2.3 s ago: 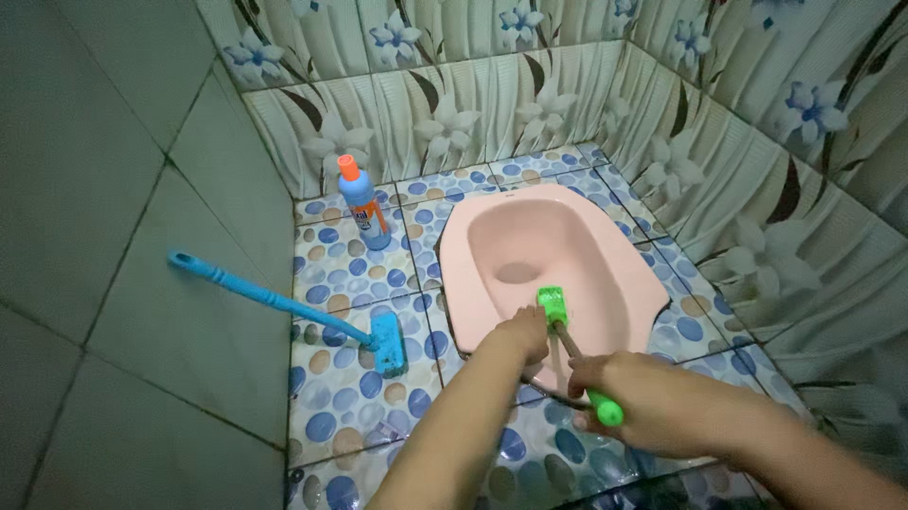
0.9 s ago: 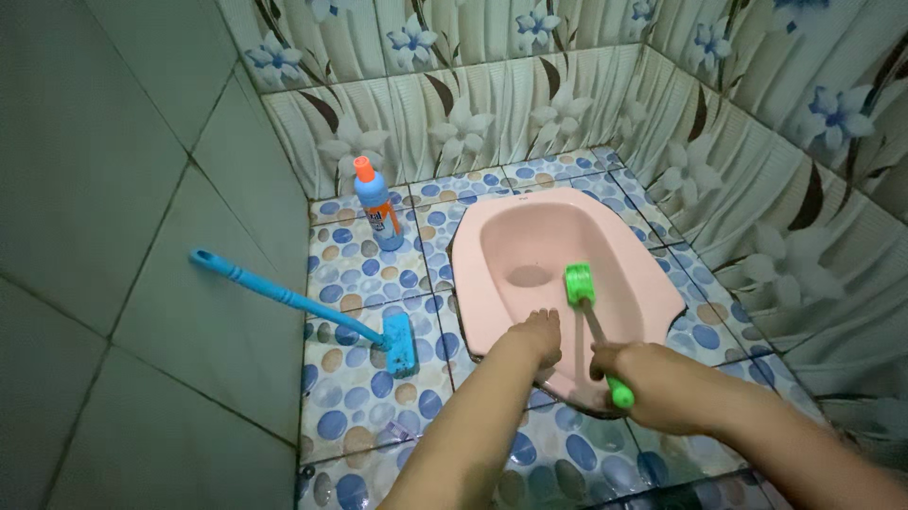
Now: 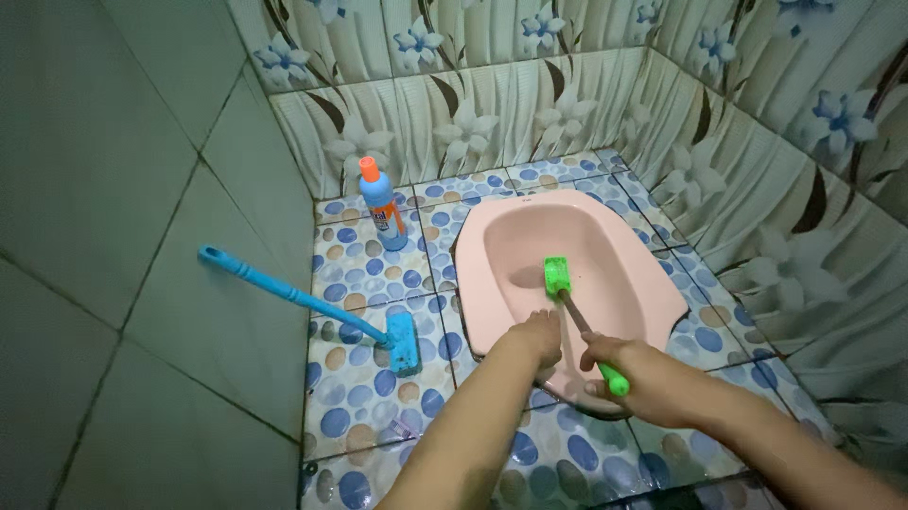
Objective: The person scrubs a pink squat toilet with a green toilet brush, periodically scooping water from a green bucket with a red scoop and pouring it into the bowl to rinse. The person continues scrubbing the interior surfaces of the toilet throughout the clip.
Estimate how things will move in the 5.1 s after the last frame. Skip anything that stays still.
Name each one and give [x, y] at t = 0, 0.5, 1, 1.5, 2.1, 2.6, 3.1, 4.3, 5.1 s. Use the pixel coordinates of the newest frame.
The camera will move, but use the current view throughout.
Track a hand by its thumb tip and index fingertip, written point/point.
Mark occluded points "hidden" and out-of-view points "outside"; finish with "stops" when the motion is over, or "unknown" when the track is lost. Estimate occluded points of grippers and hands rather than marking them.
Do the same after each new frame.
green toilet brush: [582, 324] [584, 329] [598, 353] [603, 347] [591, 326] [584, 310] [585, 310] [591, 332] [573, 297]
right hand: [577, 385]/[576, 366] [580, 386]/[583, 370] [606, 414]/[612, 399] [621, 415]/[622, 399] [593, 401]/[597, 388] [583, 381]/[584, 364] [589, 381]/[593, 367] [592, 397]/[604, 384] [606, 352]/[596, 340]

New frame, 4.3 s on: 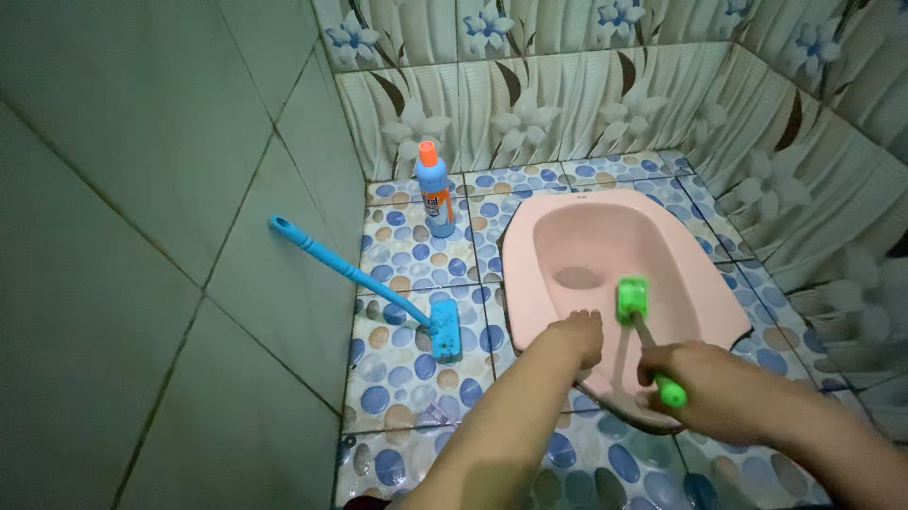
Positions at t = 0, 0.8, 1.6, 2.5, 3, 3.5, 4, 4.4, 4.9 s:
green toilet brush: [647, 340] [626, 302] [604, 270] [606, 309] [599, 333] [599, 329] [602, 332] [594, 377] [612, 365]
left hand: [586, 353]/[591, 323] [591, 347]/[595, 313] [597, 302]/[589, 286] [580, 322]/[583, 303] [562, 319]/[564, 301] [585, 315]/[585, 304] [590, 342]/[592, 328] [581, 333]/[583, 331] [568, 347]/[571, 351]
right hand: [643, 406]/[656, 395] [656, 363]/[646, 349] [593, 277]/[594, 271] [586, 344]/[591, 316] [578, 385]/[591, 357] [592, 386]/[591, 345] [586, 386]/[581, 351] [578, 447]/[583, 413] [605, 431]/[603, 398]

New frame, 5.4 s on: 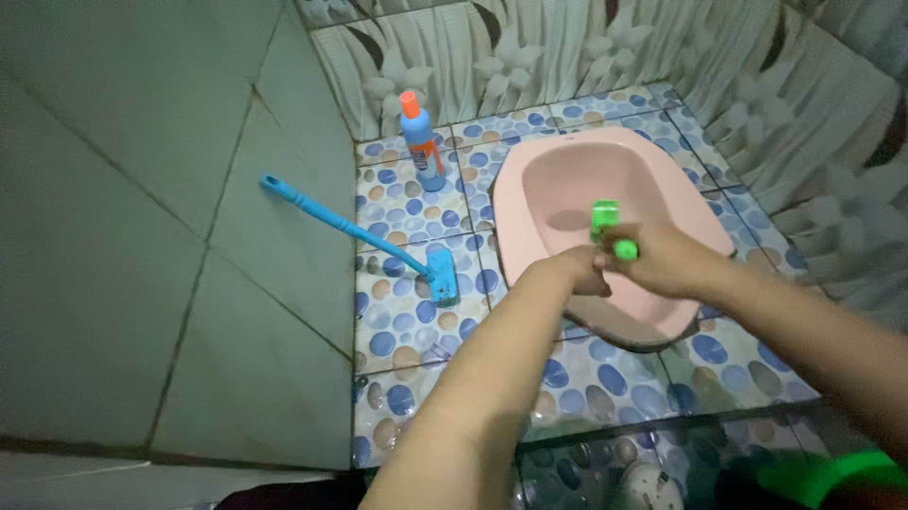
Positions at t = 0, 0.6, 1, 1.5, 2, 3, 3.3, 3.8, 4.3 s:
green toilet brush: [613, 234] [627, 241] [644, 270] [691, 304] [756, 367] [758, 410] [748, 389] [704, 311] [627, 240]
red water scoop: hidden outside outside outside outside outside outside [870, 327] [714, 248]
left hand: [606, 297]/[610, 272] [650, 264]/[637, 256] [658, 299]/[656, 275] [704, 344]/[692, 327] [787, 412]/[764, 388] [785, 434]/[777, 426] [773, 404]/[766, 398] [716, 333]/[689, 327] [644, 249]/[626, 247]
right hand: [597, 264]/[598, 245] [697, 290]/[695, 263] outside outside outside outside outside [840, 366]/[825, 377] [704, 287]/[700, 290]

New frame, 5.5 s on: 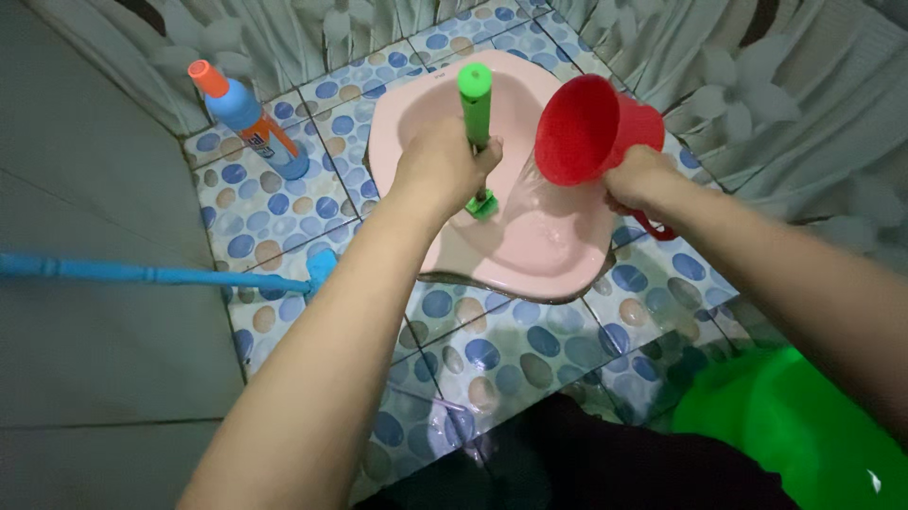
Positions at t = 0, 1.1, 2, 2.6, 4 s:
green toilet brush: [478, 144] [463, 71] [431, 75] [420, 94] [550, 100]
red water scoop: [602, 139] [553, 34] [453, 33] [475, 90] [628, 85]
left hand: [500, 147]/[481, 164] [482, 73]/[465, 83] [446, 68]/[425, 80] [439, 86]/[422, 92] [572, 100]/[548, 102]
right hand: [613, 182]/[611, 197] [536, 78]/[533, 80] [454, 105]/[464, 101] [499, 151]/[505, 150] [665, 179]/[660, 153]

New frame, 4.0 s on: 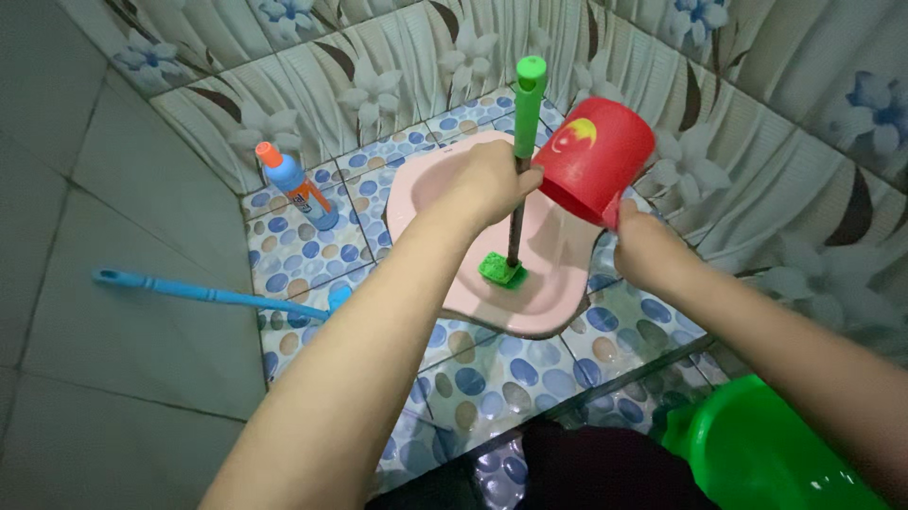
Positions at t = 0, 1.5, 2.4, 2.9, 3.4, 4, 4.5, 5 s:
green toilet brush: [521, 177] [625, 250] [652, 345] [647, 371] [637, 379] [647, 392] [652, 387] [635, 368]
red water scoop: [596, 164] [612, 217] [743, 335] [795, 444] [758, 457] [764, 477] [785, 471] [776, 451]
left hand: [536, 178]/[521, 178] [637, 272]/[612, 264] [680, 363]/[664, 348] [663, 381]/[654, 379] [654, 400]/[645, 395] [674, 418]/[664, 412] [664, 406]/[661, 400] [642, 372]/[633, 370]
right hand: [631, 240]/[627, 218] [620, 282]/[612, 283] [762, 424]/[758, 416] outside outside outside [777, 479]/[767, 457] [739, 454]/[735, 430]

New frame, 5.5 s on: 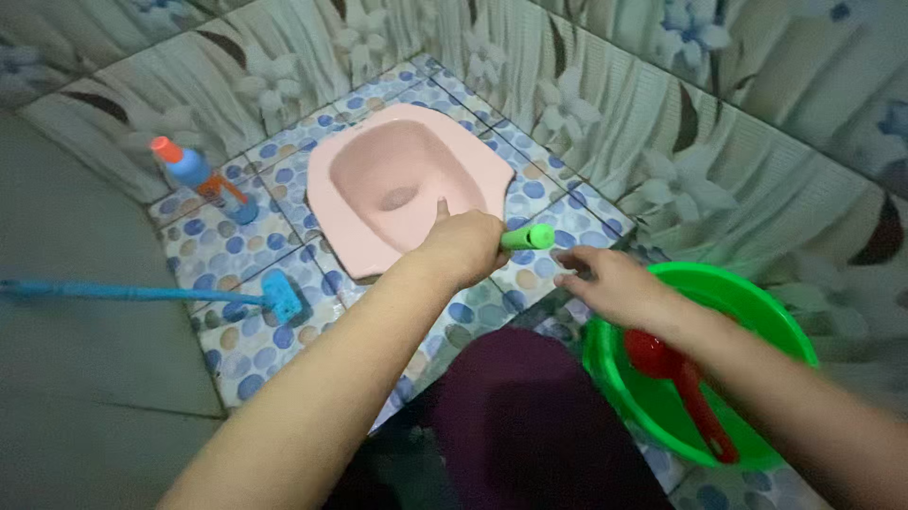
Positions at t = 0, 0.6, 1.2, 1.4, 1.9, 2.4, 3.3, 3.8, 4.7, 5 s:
green toilet brush: [485, 244] [421, 216] [381, 202] [361, 202] [354, 201] [358, 199] [355, 202] [368, 203] [396, 204] [405, 207]
left hand: [502, 261]/[493, 252] [438, 226]/[428, 227] [393, 203]/[388, 213] [374, 198]/[372, 212] [365, 191]/[362, 202] [372, 192]/[357, 186] [365, 199]/[344, 164] [378, 213]/[358, 178] [402, 212]/[360, 151] [407, 220]/[371, 153]
right hand: [557, 280]/[558, 259] [466, 245]/[470, 227] [401, 226]/[406, 220] [382, 220]/[390, 217] [370, 215]/[380, 212] [378, 213]/[388, 212] [338, 155]/[344, 180] [347, 168]/[353, 186] [384, 192]/[396, 198] [391, 200]/[400, 205]

